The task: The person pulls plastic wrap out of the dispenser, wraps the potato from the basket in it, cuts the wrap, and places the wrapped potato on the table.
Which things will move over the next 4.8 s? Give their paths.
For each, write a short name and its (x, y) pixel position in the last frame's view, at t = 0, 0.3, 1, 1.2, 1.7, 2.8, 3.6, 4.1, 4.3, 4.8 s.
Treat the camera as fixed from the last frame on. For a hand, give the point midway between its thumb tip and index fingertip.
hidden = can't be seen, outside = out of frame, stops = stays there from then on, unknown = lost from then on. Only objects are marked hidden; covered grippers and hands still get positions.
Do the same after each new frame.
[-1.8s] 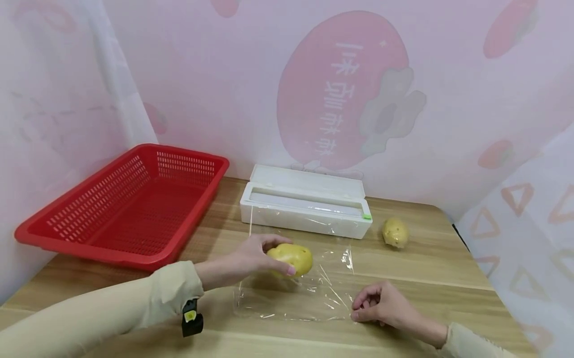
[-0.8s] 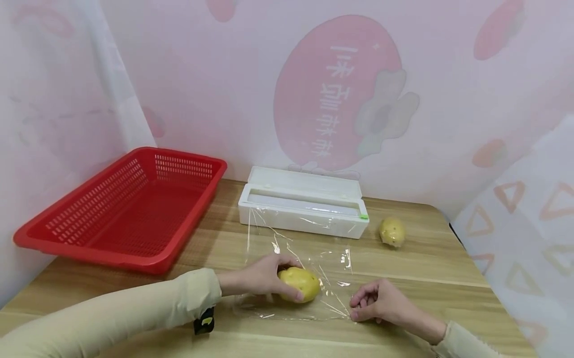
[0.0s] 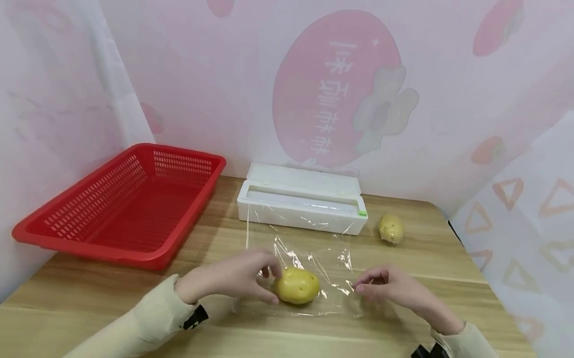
clear plastic wrap sheet: (298, 267) (298, 267) (297, 268) (298, 269) (298, 267) (300, 261) (303, 260) (304, 258) stops
left hand: (271, 289) (252, 303) (230, 304) (229, 309) (229, 308) (237, 275) (278, 285) (282, 276) stops
right hand: (344, 288) (329, 289) (347, 314) (346, 317) (345, 315) (349, 298) (351, 299) (342, 283) (322, 281) (297, 278)

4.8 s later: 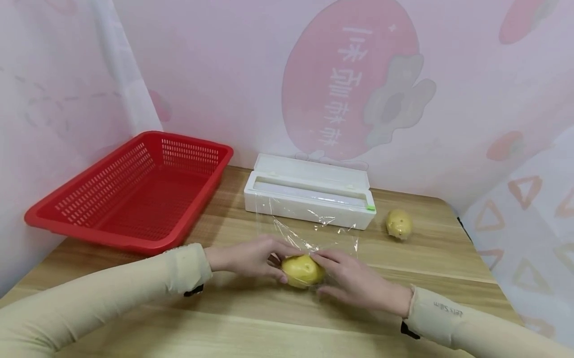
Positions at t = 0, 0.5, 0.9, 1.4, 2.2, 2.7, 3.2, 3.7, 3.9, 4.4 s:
yellow potato: (303, 271) (302, 264) (303, 266) (303, 262) (295, 250) (295, 245) (295, 243) stops
clear plastic wrap sheet: (308, 249) (306, 245) (306, 243) (305, 243) (300, 238) (301, 233) stops
left hand: (286, 266) (291, 264) (296, 258) (295, 261) (286, 240) (285, 235) (283, 240) stops
right hand: (302, 271) (302, 259) (302, 258) (307, 249) (294, 249) (292, 246) (292, 243) stops

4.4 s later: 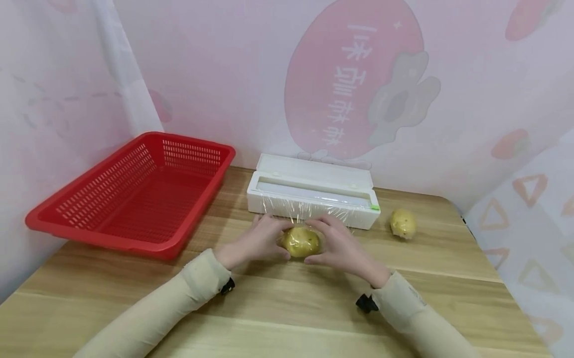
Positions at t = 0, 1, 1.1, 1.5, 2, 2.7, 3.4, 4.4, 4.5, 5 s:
yellow potato: (301, 242) (305, 233) (305, 231) (304, 228) (308, 219) (307, 222) (308, 224) (309, 215) stops
clear plastic wrap sheet: (305, 231) (306, 228) (306, 228) (306, 225) (308, 217) (308, 219) (309, 221) (309, 214) stops
left hand: (284, 242) (289, 235) (289, 234) (289, 230) (289, 216) (289, 223) (286, 222) (288, 210) (291, 215) (284, 225)
right hand: (294, 242) (294, 233) (294, 233) (301, 233) (305, 222) (302, 224) (311, 220) (304, 218) (306, 217) (303, 221)

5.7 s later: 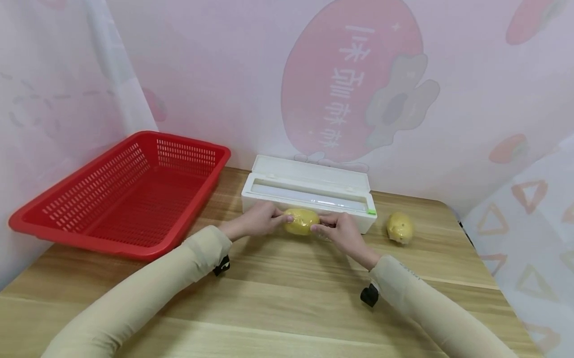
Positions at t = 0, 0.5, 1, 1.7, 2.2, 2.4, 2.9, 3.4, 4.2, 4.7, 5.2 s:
yellow potato: (301, 221) (301, 223) (302, 226) (302, 227) (296, 238) stops
clear plastic wrap sheet: (303, 219) (303, 221) (305, 223) (310, 226) (333, 239) stops
green slide cutter: (371, 212) (371, 212) (371, 212) (371, 212) (371, 212) (371, 212) (375, 213) (371, 212) (362, 211) (361, 211) (357, 212)
left hand: (276, 224) (274, 227) (280, 227) (283, 221) (331, 217) (349, 213) (362, 211) (360, 213) (348, 211) stops
right hand: (300, 223) (300, 226) (311, 233) (351, 210) (350, 211) (351, 211) (351, 211) (352, 212) (352, 212) (346, 213) (348, 209)

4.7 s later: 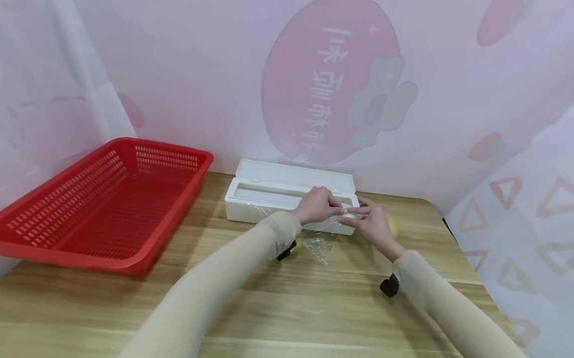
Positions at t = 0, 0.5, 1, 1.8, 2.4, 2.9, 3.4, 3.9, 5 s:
green slide cutter: (345, 211) (341, 213) (287, 202) (256, 198) (249, 197) (242, 196) (241, 197) stops
left hand: (332, 211) (329, 213) (276, 204) (245, 200) (236, 196) (232, 196) (230, 197) (228, 199) (225, 199)

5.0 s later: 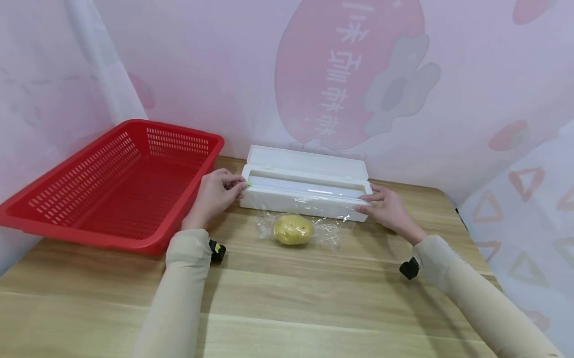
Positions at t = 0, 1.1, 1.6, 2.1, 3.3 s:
left hand: (237, 185) (243, 184) (244, 182) (242, 181) (261, 190)
right hand: (346, 203) (338, 204) (332, 205) (337, 203) (342, 202)

